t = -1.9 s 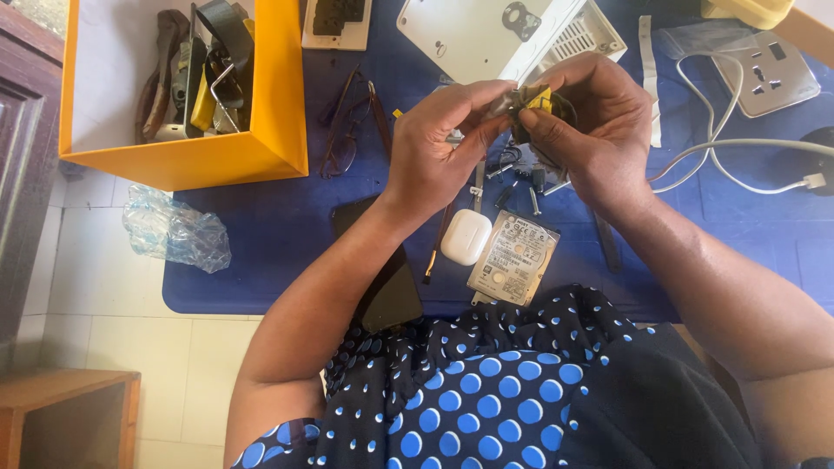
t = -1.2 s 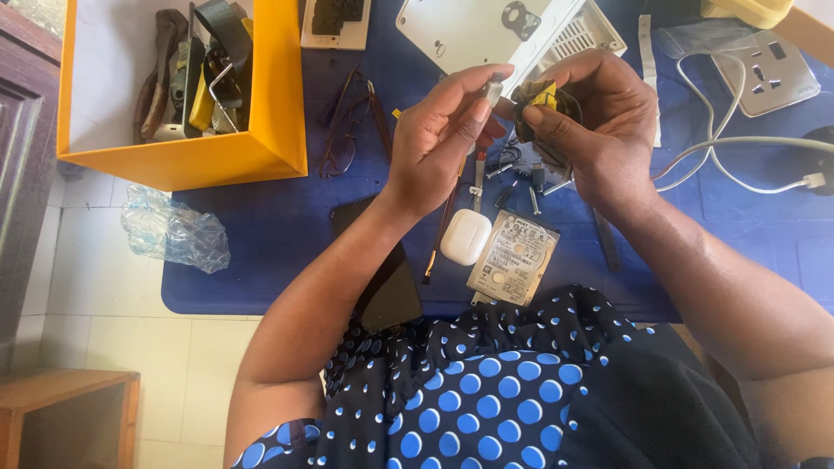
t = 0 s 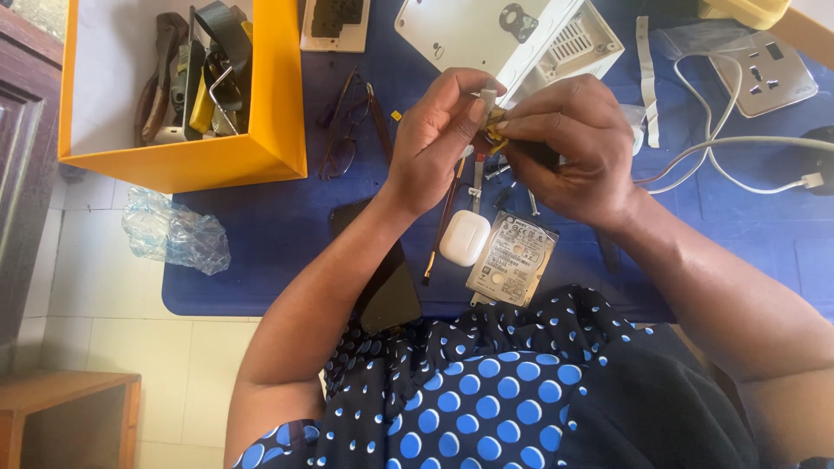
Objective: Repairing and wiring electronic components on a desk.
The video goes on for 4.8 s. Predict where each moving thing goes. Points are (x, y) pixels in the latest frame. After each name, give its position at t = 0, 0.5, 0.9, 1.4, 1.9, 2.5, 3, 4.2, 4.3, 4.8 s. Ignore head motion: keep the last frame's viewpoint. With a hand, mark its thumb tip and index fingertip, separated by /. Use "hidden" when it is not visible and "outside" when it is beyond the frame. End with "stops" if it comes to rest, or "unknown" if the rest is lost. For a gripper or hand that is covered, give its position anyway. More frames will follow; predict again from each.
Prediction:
black and yellow wired component bundle: (511, 135) (540, 115) (535, 117) (536, 119) (542, 114) (544, 117) (548, 116) (557, 127) (554, 126) (576, 105)
small silver connector: (486, 100) (498, 116) (490, 92) (492, 94) (492, 88) (484, 85) (502, 102) (469, 96) (462, 89) hidden
left hand: (481, 103)/(499, 91) (495, 116)/(511, 107) (486, 103)/(498, 88) (489, 111)/(498, 90) (476, 97)/(488, 75) (469, 92)/(475, 68) (486, 109)/(490, 91) (470, 106)/(475, 75) (460, 99)/(464, 79) (443, 128)/(446, 119)
right hand: (506, 144)/(509, 130) (527, 119)/(544, 105) (522, 123)/(538, 109) (517, 123)/(533, 99) (532, 106)/(545, 82) (530, 113)/(547, 89) (538, 102)/(551, 81) (545, 105)/(545, 91) (544, 114)/(536, 109) (530, 118)/(542, 120)

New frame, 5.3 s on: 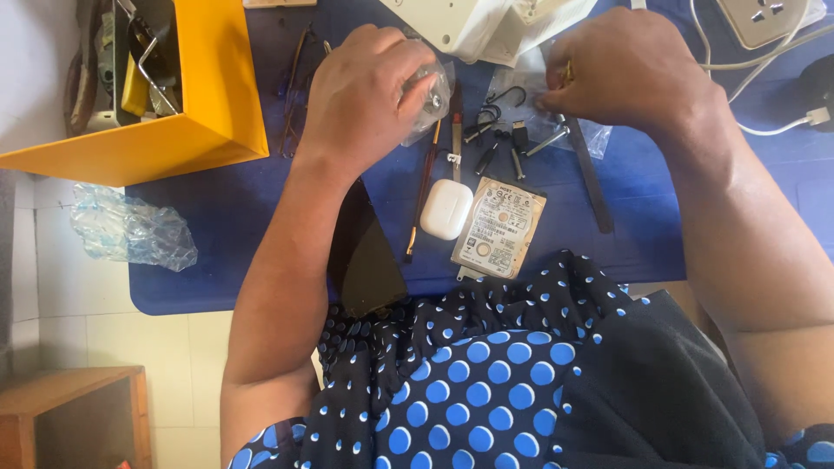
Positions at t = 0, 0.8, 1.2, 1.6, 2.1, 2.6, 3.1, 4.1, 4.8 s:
black and yellow wired component bundle: (567, 73) (543, 79) (542, 84) (553, 87) (510, 103) (508, 101) (519, 97) (515, 98) (510, 105)
left hand: (432, 78)/(424, 66) (485, 109)/(494, 56) (478, 106)/(490, 60) (473, 100)/(477, 82) (470, 101)/(465, 84) (475, 94)/(465, 88) (470, 88)/(467, 76) (470, 92)/(470, 80) (468, 88)/(463, 77)
right hand: (547, 101)/(561, 86) (492, 97)/(501, 85) (482, 107)/(491, 77) (562, 64)/(528, 58) (500, 102)/(497, 96) (495, 82)/(501, 73) (507, 73)/(520, 63) (503, 75)/(518, 54) (495, 92)/(509, 81)

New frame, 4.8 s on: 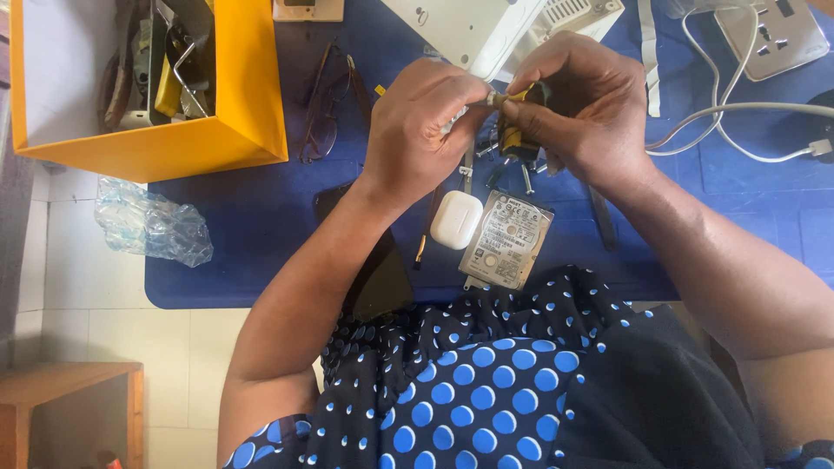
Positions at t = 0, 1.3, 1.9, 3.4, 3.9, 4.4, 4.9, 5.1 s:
black and yellow wired component bundle: (524, 122) (534, 116) (543, 108) (547, 106) (544, 108) (538, 117) (542, 108) (541, 108)
left hand: (484, 105)/(481, 94) (487, 106)/(486, 100) (482, 102)/(481, 92) (482, 105)/(486, 100) (486, 105)/(490, 101) (486, 109)/(488, 100) (484, 111)/(491, 103) (488, 117)/(490, 110)
right hand: (509, 110)/(524, 100) (516, 110)/(529, 102) (519, 111)/(538, 101) (508, 116)/(529, 98) (510, 121)/(529, 107) (508, 127)/(524, 112) (509, 117)/(530, 95) (516, 109)/(537, 85)

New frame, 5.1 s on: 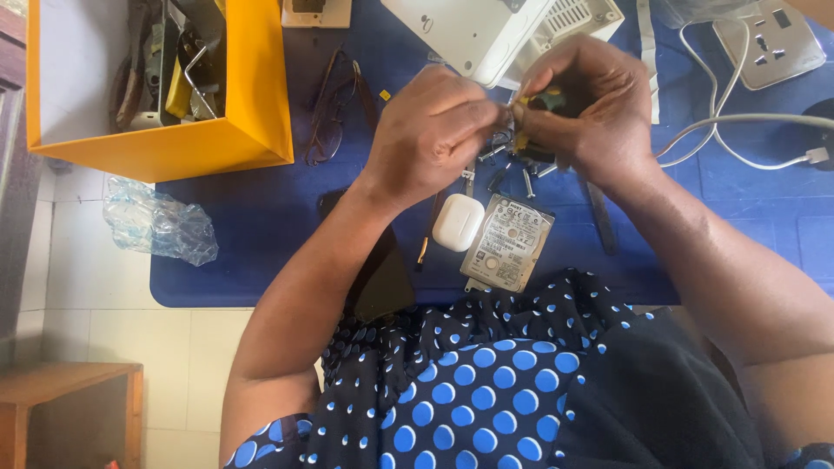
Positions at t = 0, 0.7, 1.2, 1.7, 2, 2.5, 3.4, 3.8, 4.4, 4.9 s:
black and yellow wired component bundle: (542, 115) (533, 122) (528, 116) (525, 135) (514, 113) (533, 104) (533, 102) (539, 111) stops
small silver connector: (504, 115) (501, 85) (499, 89) (492, 90) (483, 88) (495, 86) (498, 87) (506, 96) (497, 93) (504, 87)
left hand: (491, 122)/(493, 115) (492, 112)/(499, 75) (494, 107)/(501, 78) (497, 105)/(502, 79) (493, 102)/(486, 86) (494, 103)/(497, 73) (486, 104)/(490, 86) (500, 106)/(508, 77) (499, 109)/(505, 69) (508, 116)/(507, 51)
right hand: (518, 116)/(539, 93) (520, 111)/(538, 92) (518, 100)/(535, 94) (515, 99)/(520, 82) (498, 137)/(494, 87) (510, 107)/(510, 81) (512, 105)/(520, 89) (525, 97)/(525, 86) (520, 104)/(524, 89) (526, 92)/(528, 76)

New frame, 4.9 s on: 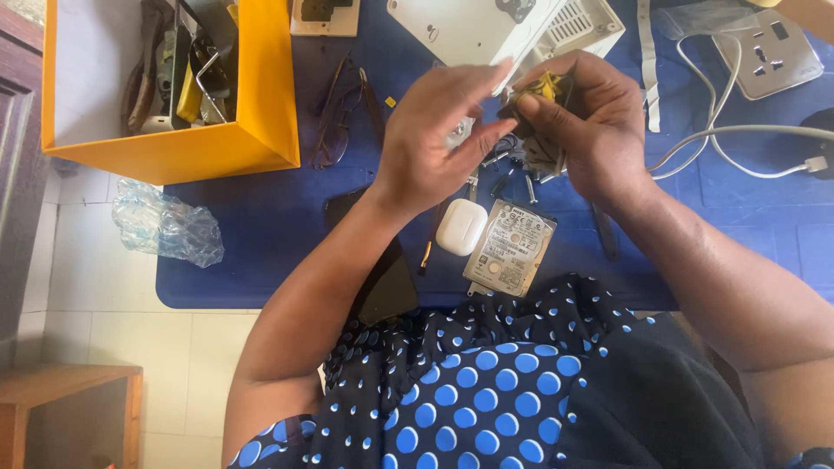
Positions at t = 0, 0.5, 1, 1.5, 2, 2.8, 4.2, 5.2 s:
small silver connector: (506, 96) (509, 101) (511, 102) (508, 106) (506, 99) (512, 105) (511, 116) (503, 106)
left hand: (510, 124)/(510, 62) (500, 114)/(506, 92) (507, 117)/(514, 87) (504, 118)/(513, 89) (497, 116)/(502, 88) (505, 121)/(513, 93) (507, 127)/(511, 104) (484, 106)/(495, 89)
right hand: (527, 102)/(529, 86) (525, 111)/(528, 92) (531, 106)/(530, 88) (522, 112)/(529, 92) (521, 114)/(528, 93) (528, 114)/(534, 103) (533, 106)/(527, 106) (537, 104)/(529, 95)

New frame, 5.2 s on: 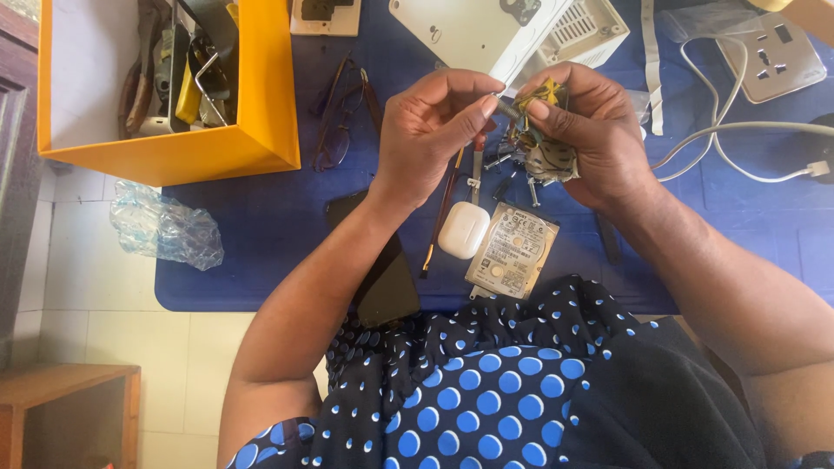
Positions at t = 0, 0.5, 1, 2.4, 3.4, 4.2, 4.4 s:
black and yellow wired component bundle: (547, 130) (540, 126) (540, 123) (539, 113) (520, 126) (527, 155) (525, 159)
small silver connector: (504, 107) (508, 94) (514, 107) (516, 129) (471, 114) (511, 134) (510, 135)
left hand: (486, 106)/(497, 89) (493, 113)/(503, 86) (500, 123)/(510, 102) (517, 144)/(515, 88) (472, 116)/(471, 100) (504, 151)/(509, 122) (504, 154)/(506, 125)
right hand: (538, 105)/(530, 96) (526, 115)/(530, 89) (526, 111)/(553, 85) (528, 111)/(537, 94) (513, 122)/(515, 103) (501, 153)/(502, 142) (498, 155)/(498, 142)

